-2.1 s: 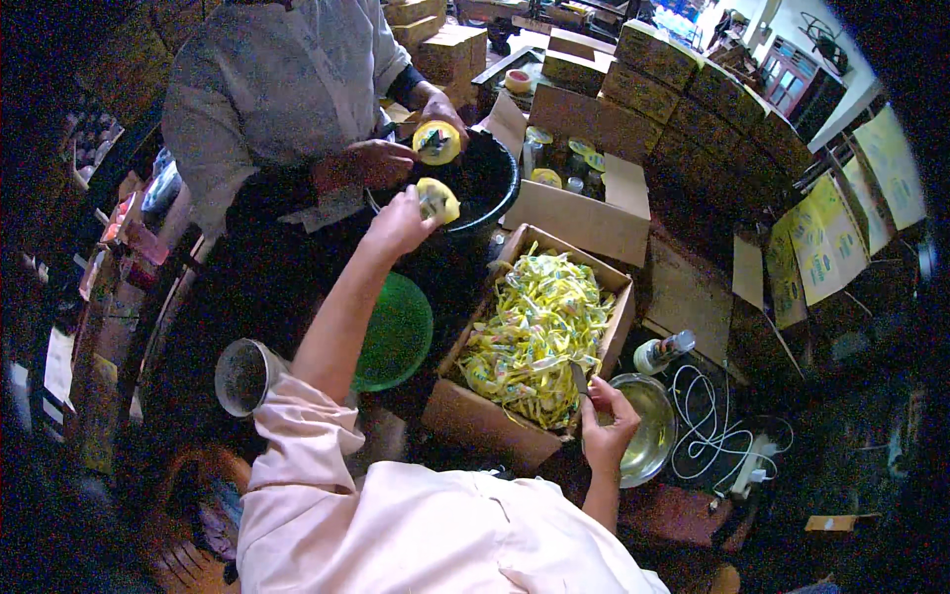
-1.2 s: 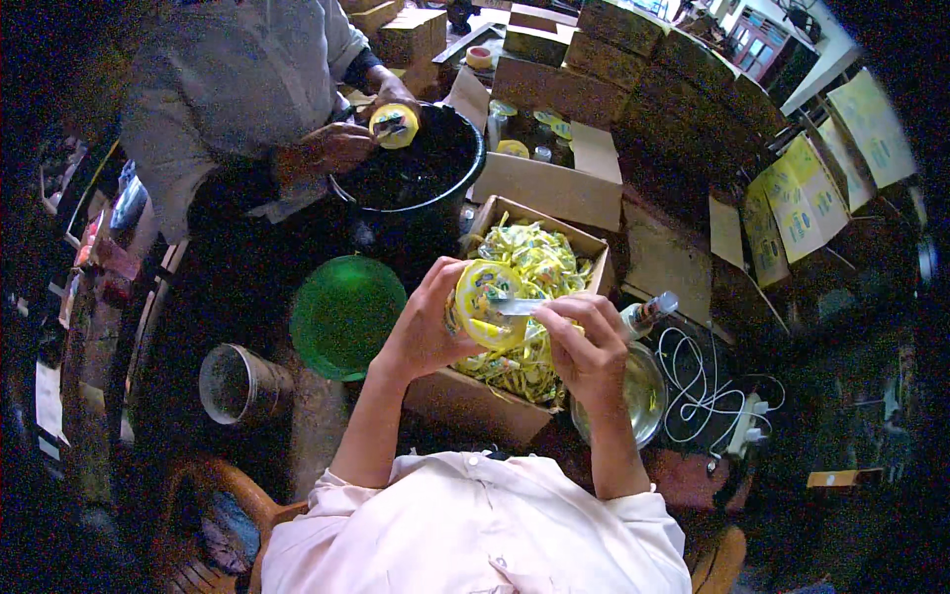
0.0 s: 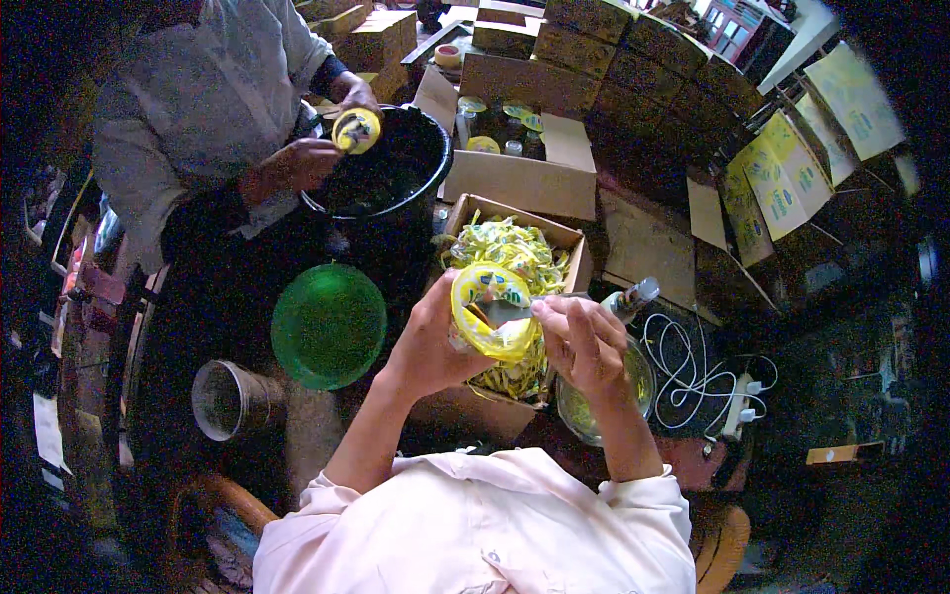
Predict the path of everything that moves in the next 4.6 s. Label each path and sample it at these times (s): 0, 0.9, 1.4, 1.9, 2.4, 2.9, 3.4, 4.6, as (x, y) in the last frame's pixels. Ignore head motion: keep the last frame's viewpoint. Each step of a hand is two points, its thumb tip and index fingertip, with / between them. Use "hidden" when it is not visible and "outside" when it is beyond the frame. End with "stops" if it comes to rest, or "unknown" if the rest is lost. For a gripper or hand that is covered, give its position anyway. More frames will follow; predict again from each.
clear plastic cup with yellow rim: (491, 312) (510, 348) (521, 360) (529, 327) (509, 312) (520, 321) (516, 337) (525, 330)
small metal knife: (514, 312) (529, 335) (534, 341) (565, 321) (531, 299) (538, 306) (547, 312) (549, 312)
left hand: (503, 342)/(485, 283) (512, 395)/(517, 320) (506, 415)/(528, 391) (506, 372)/(531, 298) (524, 333)/(509, 286) (526, 359)/(525, 300) (511, 386)/(537, 329) (527, 373)/(542, 319)
right hand: (549, 321)/(546, 299) (559, 344)/(557, 320) (567, 345)/(566, 324) (577, 329)/(586, 307) (564, 309)/(581, 283) (560, 313)/(583, 283) (560, 320)/(571, 298) (558, 326)/(577, 296)

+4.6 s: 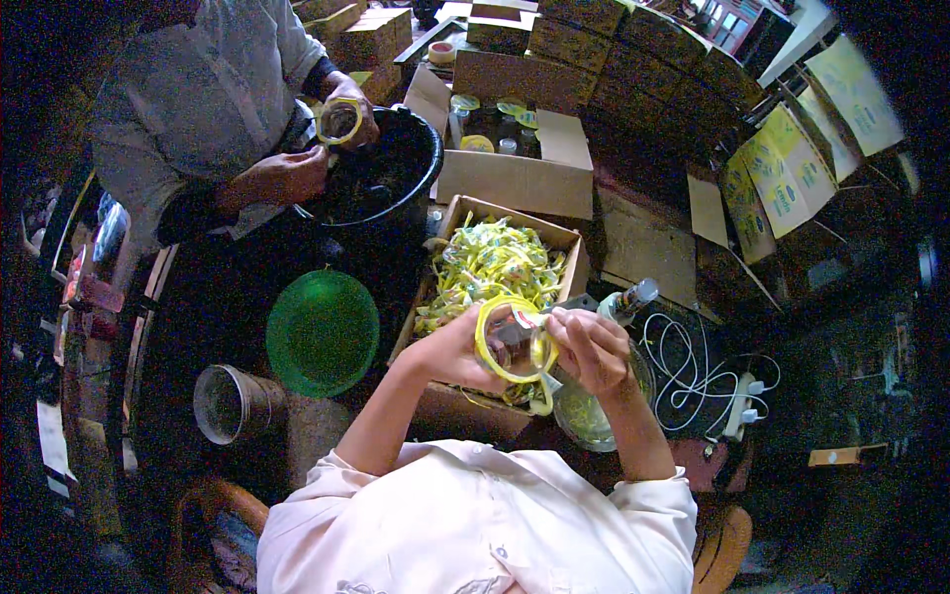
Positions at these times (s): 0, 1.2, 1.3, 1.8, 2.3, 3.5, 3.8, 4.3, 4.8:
clear plastic cup with yellow rim: (514, 340) (489, 327) (482, 318) (472, 315) (480, 325) (463, 322) (471, 340) (484, 353) (489, 364)
small metal knife: (537, 322) (530, 307) (533, 290) (530, 306) (505, 297) (504, 295) (509, 312) (513, 324) (518, 339)
left hand: (516, 384)/(532, 328) (472, 381)/(511, 348) (475, 371)/(508, 326) (469, 361)/(498, 300) (470, 360)/(503, 292) (467, 368)/(474, 266) (476, 386)/(489, 298) (484, 402)/(499, 298) (482, 419)/(511, 322)
right hand: (549, 336)/(566, 307) (553, 306)/(556, 295) (558, 294)/(559, 277) (567, 313)/(553, 298) (545, 307)/(527, 300) (543, 304)/(528, 296) (543, 327)/(528, 315) (539, 331)/(529, 326) (545, 341)/(538, 336)

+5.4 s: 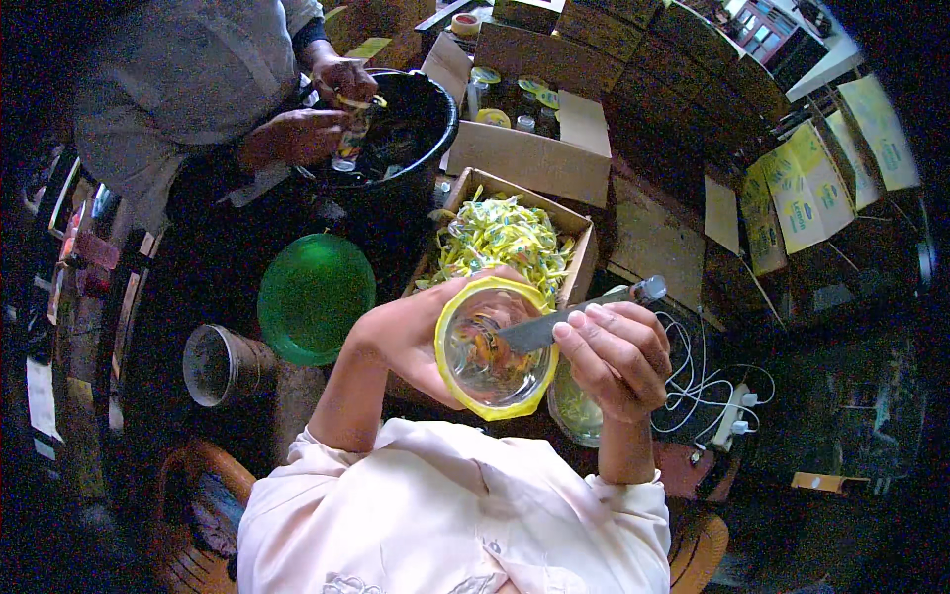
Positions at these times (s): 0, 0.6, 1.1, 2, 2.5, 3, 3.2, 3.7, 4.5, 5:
clear plastic cup with yellow rim: (494, 347) (506, 352) (506, 348) (503, 333) (495, 328) (500, 335) (488, 274) (505, 258) (506, 277) (508, 285)
small metal knife: (536, 333) (535, 325) (541, 330) (531, 322) (530, 306) (537, 294) (585, 274) (559, 295) (560, 302) (565, 300)
left hand: (473, 413)/(532, 311) (479, 412)/(532, 277) (479, 412)/(536, 273) (481, 392)/(520, 267) (483, 397)/(512, 263) (485, 395)/(513, 271) (511, 327)/(494, 227) (518, 301)/(486, 216) (532, 319)/(505, 239) (551, 323)/(499, 251)
right hand: (566, 340)/(559, 331) (569, 327)/(561, 327) (572, 331)/(567, 328) (558, 324)/(553, 321) (556, 316)/(553, 310) (564, 305)/(561, 302) (581, 293)/(589, 289) (546, 309)/(564, 304) (542, 312)/(559, 311) (538, 319)/(562, 315)

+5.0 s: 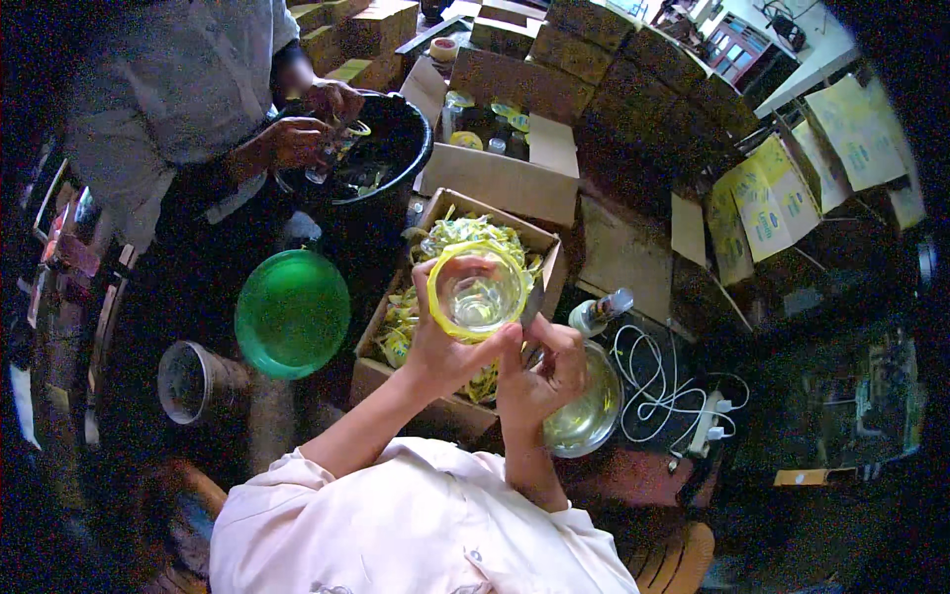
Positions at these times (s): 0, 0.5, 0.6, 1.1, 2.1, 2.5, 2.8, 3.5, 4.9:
clear plastic cup with yellow rim: (477, 293) (483, 297) (484, 299) (484, 301) (486, 313) (479, 316) (482, 325) (474, 319) (465, 297)
left hand: (519, 327)/(468, 260) (520, 333)/(471, 270) (521, 337)/(474, 270) (518, 342)/(482, 271) (506, 358)/(482, 274) (495, 363)/(482, 282) (493, 377)/(488, 293) (486, 361)/(484, 279) (491, 328)/(465, 268)
right hand: (506, 324)/(529, 319) (507, 317)/(534, 307) (516, 319)/(538, 310) (527, 322)/(539, 317) (530, 322)/(541, 312) (522, 326)/(534, 318) (523, 326)/(536, 319) (515, 326)/(528, 317) (508, 329)/(518, 326)

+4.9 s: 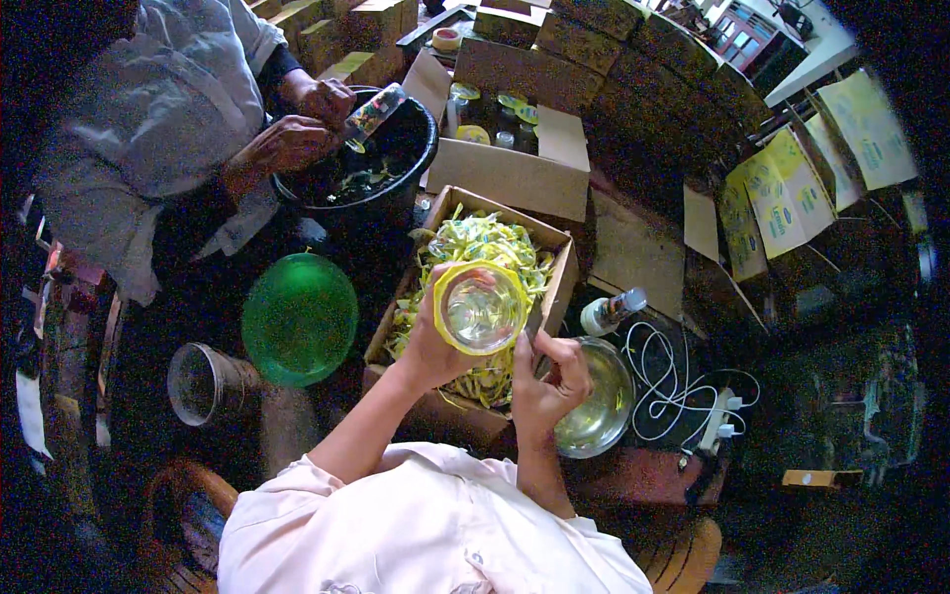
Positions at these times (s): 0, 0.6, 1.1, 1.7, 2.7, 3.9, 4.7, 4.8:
clear plastic cup with yellow rim: (479, 307) (501, 326) (502, 334) (494, 331) (480, 320) (475, 288) (471, 305) (475, 312)
small metal knife: (533, 321) (550, 321) (551, 323) (545, 327) (544, 308) (526, 278) (519, 294) (522, 298)
left hand: (506, 338)/(479, 278) (521, 357)/(504, 292) (509, 368)/(509, 299) (501, 379)/(504, 304) (491, 377)/(485, 271) (481, 340)/(477, 252) (471, 356)/(461, 237) (472, 361)/(479, 253)
right hand: (523, 339)/(534, 338) (542, 335)/(554, 330) (544, 339)/(556, 334) (537, 342)/(548, 337) (539, 332)/(548, 325) (522, 299)/(531, 289) (520, 316)/(526, 303) (519, 317)/(527, 305)

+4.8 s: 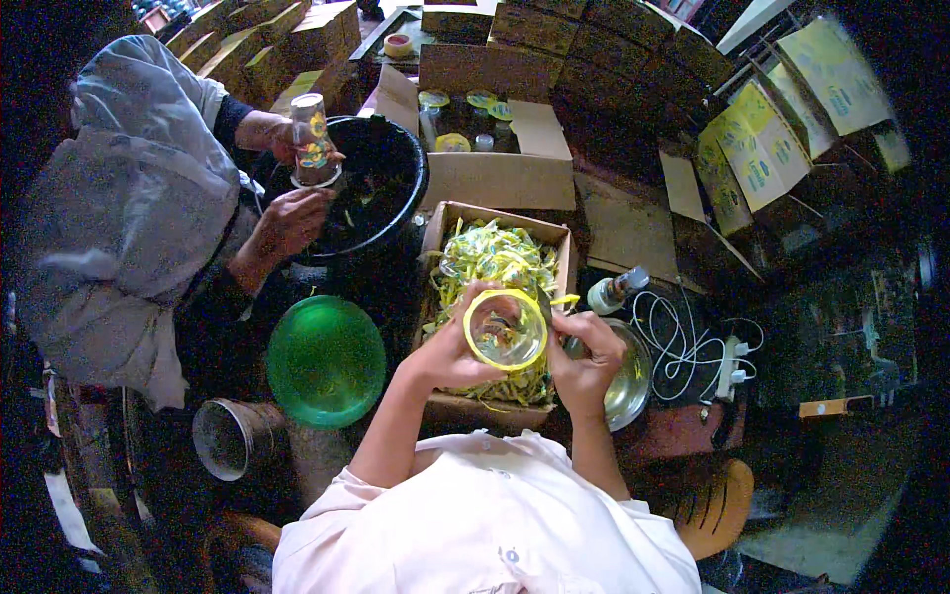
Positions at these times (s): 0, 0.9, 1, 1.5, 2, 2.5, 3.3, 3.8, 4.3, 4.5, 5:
left hand: (510, 373)/(499, 276) (518, 352)/(507, 287) (523, 346)/(505, 285) (526, 355)/(518, 299) (518, 357)/(517, 286) (532, 355)/(508, 279) (530, 371)/(523, 287) (530, 376)/(524, 292) (532, 349)/(518, 286) (528, 353)/(519, 291) (528, 354)/(523, 294)
right hand: (546, 326)/(553, 317) (542, 329)/(548, 322) (542, 329)/(550, 322) (553, 329)/(559, 320) (554, 323)/(562, 311) (555, 329)/(574, 302) (553, 325)/(591, 282) (551, 328)/(590, 290) (551, 331)/(599, 296) stops

